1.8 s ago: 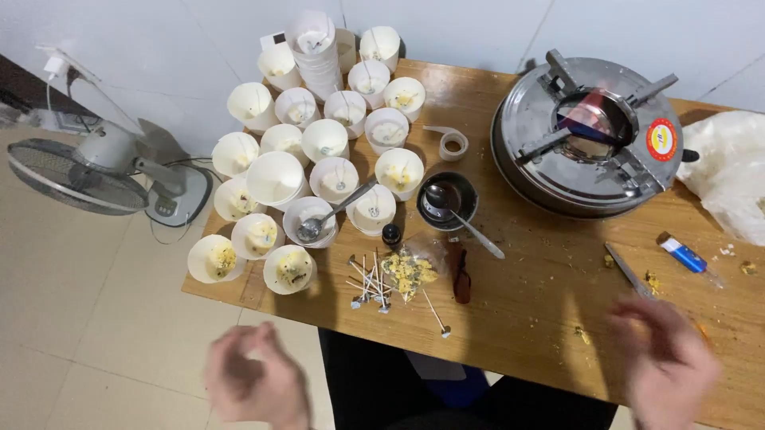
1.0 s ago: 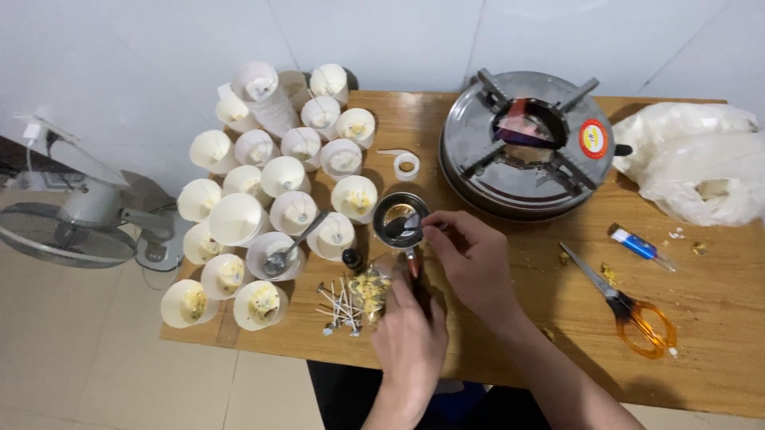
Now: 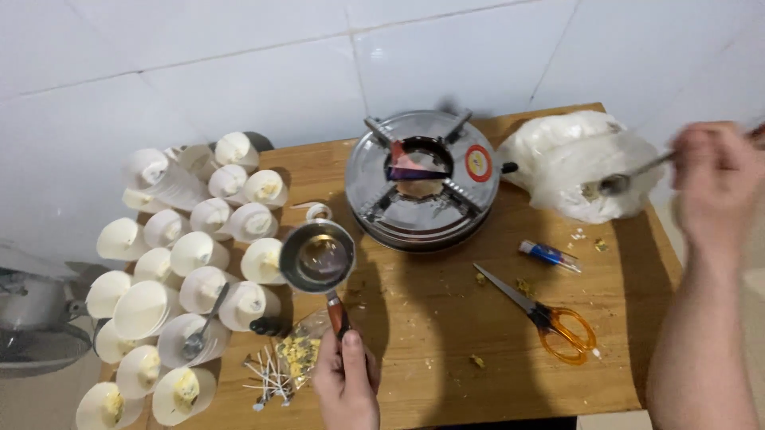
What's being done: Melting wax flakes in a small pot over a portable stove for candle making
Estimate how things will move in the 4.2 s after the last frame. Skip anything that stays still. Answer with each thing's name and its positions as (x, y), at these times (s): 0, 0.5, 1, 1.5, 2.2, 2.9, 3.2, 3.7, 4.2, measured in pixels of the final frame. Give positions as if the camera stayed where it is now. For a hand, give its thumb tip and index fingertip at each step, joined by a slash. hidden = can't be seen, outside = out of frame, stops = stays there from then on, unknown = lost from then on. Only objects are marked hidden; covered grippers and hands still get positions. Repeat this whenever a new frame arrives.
small steel pot with wooden handle: (319, 260) (388, 174) (414, 188) (415, 189) (435, 197) (496, 231) (487, 225) (494, 227) (449, 208)
long metal spoon: (669, 158) (619, 164) (626, 163) (640, 167) (682, 175) (552, 220) (611, 188) (635, 168) (626, 173)
left hand: (349, 333)/(364, 354) (417, 256)/(426, 271) (425, 273)/(433, 289) (422, 270)/(430, 291) (436, 275)/(437, 298) (474, 300)/(452, 323) (468, 298)/(449, 322) (469, 305)/(448, 325) (444, 289)/(441, 313)
right hand: (696, 126)/(675, 149) (644, 143)/(627, 152) (652, 146)/(633, 153) (691, 147)/(670, 158) (735, 147)/(717, 159) (613, 228)/(588, 227) (699, 161)/(666, 173) (689, 144)/(667, 155) (668, 154)/(645, 165)

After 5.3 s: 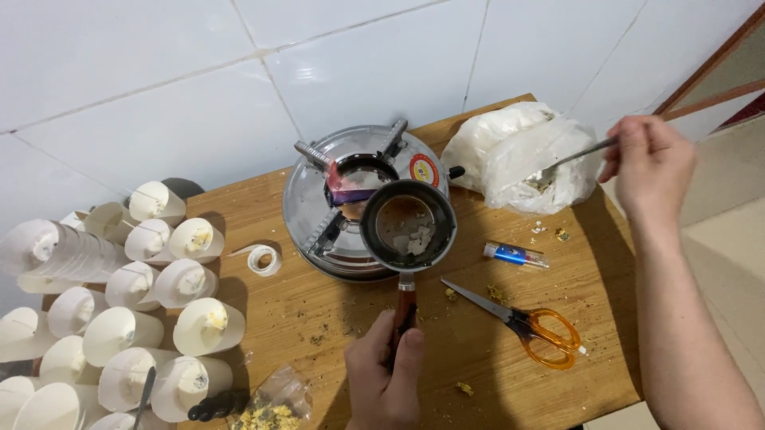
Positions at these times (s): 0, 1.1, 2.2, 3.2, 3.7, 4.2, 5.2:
small steel pot with wooden handle: (409, 229) (441, 240) (437, 236) (264, 209) (268, 209) (322, 157) (341, 174)
long metal spoon: (583, 153) (625, 159) (487, 249) (292, 243) (297, 242) (352, 201) (370, 142)
left hand: (415, 325)/(418, 351) (442, 334)/(443, 355) (423, 335)/(424, 358) (284, 304)/(320, 316) (290, 302)/(324, 318) (332, 240)/(365, 243) (349, 256)/(353, 279)
right hand: (629, 121)/(611, 138) (674, 122)/(662, 136) (591, 302)/(526, 236) (468, 174)/(460, 166) (469, 164)/(460, 154) (355, 226)/(340, 199) (385, 123)/(383, 125)

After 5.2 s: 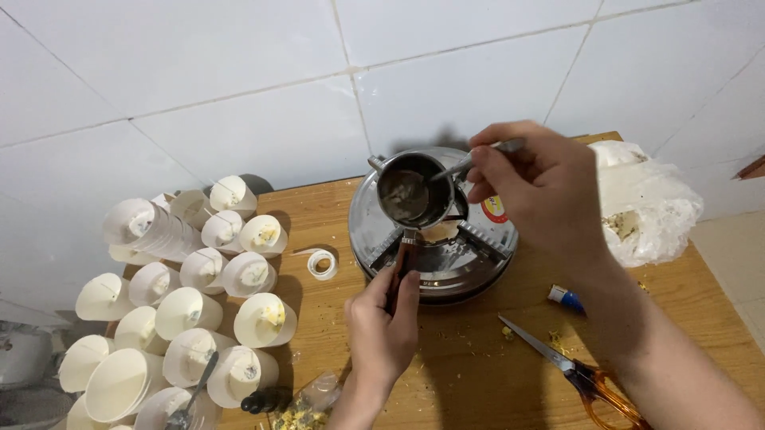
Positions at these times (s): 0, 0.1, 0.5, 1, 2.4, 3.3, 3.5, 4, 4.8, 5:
small steel pot with wooden handle: (415, 193) (414, 194) (415, 195) (392, 194) (180, 420) (234, 420) (205, 421) (155, 427) (251, 365) (301, 326)
long metal spoon: (457, 168) (450, 169) (447, 191) (422, 233) outside outside outside outside outside (326, 396)
dropper with black cap: (253, 403) (253, 403) (253, 403) (253, 403) (249, 359) (202, 374) (227, 335) (262, 373) (261, 401) (261, 401)
left hand: (411, 276)/(412, 300) (411, 275)/(416, 291) (413, 277)/(416, 296) (390, 278)/(384, 322) outside outside outside outside outside outside
right hand: (476, 152)/(473, 153) (475, 164)/(466, 169) (468, 180)/(460, 180) (435, 268)/(435, 238) (241, 361)/(239, 343) (182, 388)/(178, 372) (205, 344)/(210, 333) (239, 382)/(244, 373) outside (309, 423)/(319, 414)

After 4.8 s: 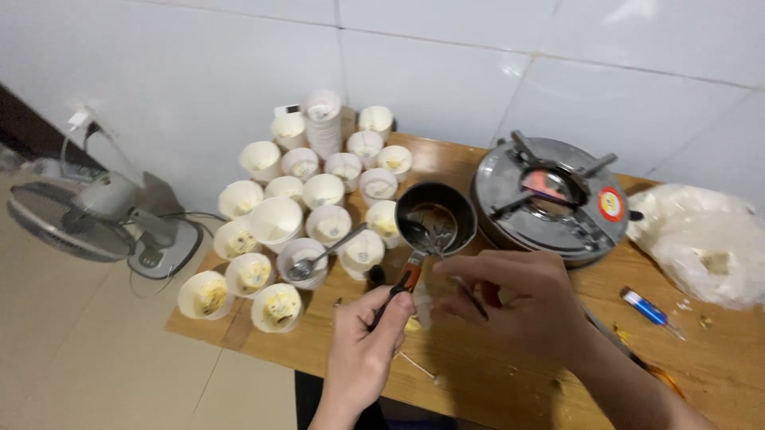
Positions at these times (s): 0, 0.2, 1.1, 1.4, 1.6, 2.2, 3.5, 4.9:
small steel pot with wooden handle: (435, 222) (491, 205) (602, 166) (591, 176) (592, 177) (583, 176) (573, 169) (567, 168)
long metal spoon: (447, 264) (505, 253) (651, 166) (632, 171) (635, 164) (631, 174) (628, 166) (623, 147)
left hand: (407, 295)/(400, 335) (458, 276)/(448, 313) (551, 213)/(522, 243) (547, 231)/(534, 249) (552, 232)/(543, 249) (546, 235)/(533, 254) (539, 228)/(531, 246) (537, 229)/(532, 240)
right hand: (441, 290)/(441, 270) (484, 267)/(496, 262) (694, 155)/(682, 155) (664, 171)/(654, 173) (667, 169)/(659, 173) (661, 170)/(650, 169) (653, 166)/(640, 170) (659, 149)/(644, 152)

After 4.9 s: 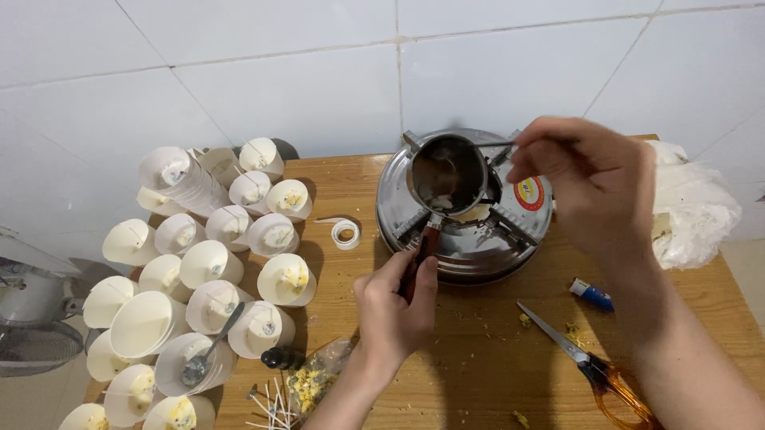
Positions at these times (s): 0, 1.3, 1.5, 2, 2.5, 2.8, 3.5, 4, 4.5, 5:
long metal spoon: (493, 145) (493, 147) (479, 176) (481, 170) (494, 145) (488, 148) (491, 147) (476, 177) (487, 163) (496, 145)
left hand: (430, 261)/(431, 274) (427, 260)/(430, 277) (428, 260)/(433, 273) (422, 256)/(431, 264) (422, 257)/(427, 264) (425, 259)/(427, 263) (422, 256)/(429, 264) (423, 257)/(426, 260) (425, 257)/(429, 265) (422, 248)/(420, 283)
right hand: (533, 139)/(517, 147) (530, 141)/(510, 148) (518, 164)/(497, 169) (513, 149)/(494, 160) (534, 130)/(515, 135) (533, 149)/(516, 151) (531, 130)/(509, 139) (508, 171)/(493, 177) (523, 155)/(501, 160) (539, 149)/(528, 154)

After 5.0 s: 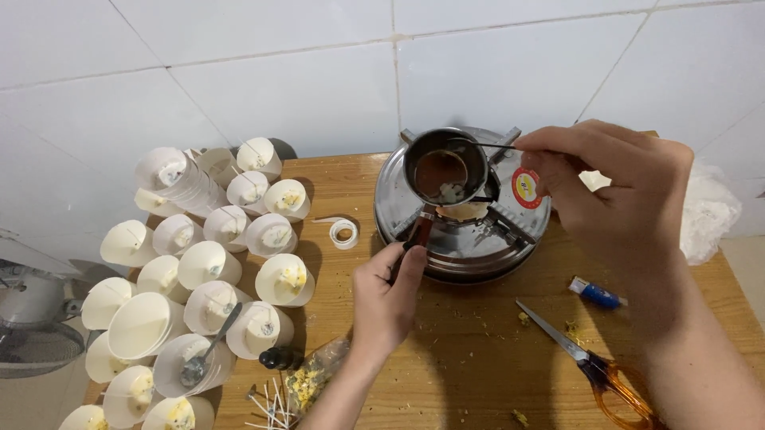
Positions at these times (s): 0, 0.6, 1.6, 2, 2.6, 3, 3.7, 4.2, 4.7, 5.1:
long metal spoon: (493, 145) (507, 163) (494, 147) (472, 171) (490, 150) (490, 154) (497, 144) (477, 181) (483, 167) (485, 150)
left hand: (420, 248)/(417, 284) (434, 265)/(431, 261) (428, 263)/(427, 257) (422, 260)/(426, 257) (426, 260)/(426, 258) (426, 260)/(427, 255) (425, 261)/(423, 256) (425, 261)/(422, 252) stops
right hand: (536, 148)/(525, 153) (544, 150)/(524, 158) (542, 134)/(523, 149) (510, 142)/(494, 157) (540, 133)/(521, 145) (537, 144)/(517, 157) (542, 122)/(522, 135) (514, 172)/(496, 184) (518, 143)/(499, 157) (538, 135)/(514, 144)

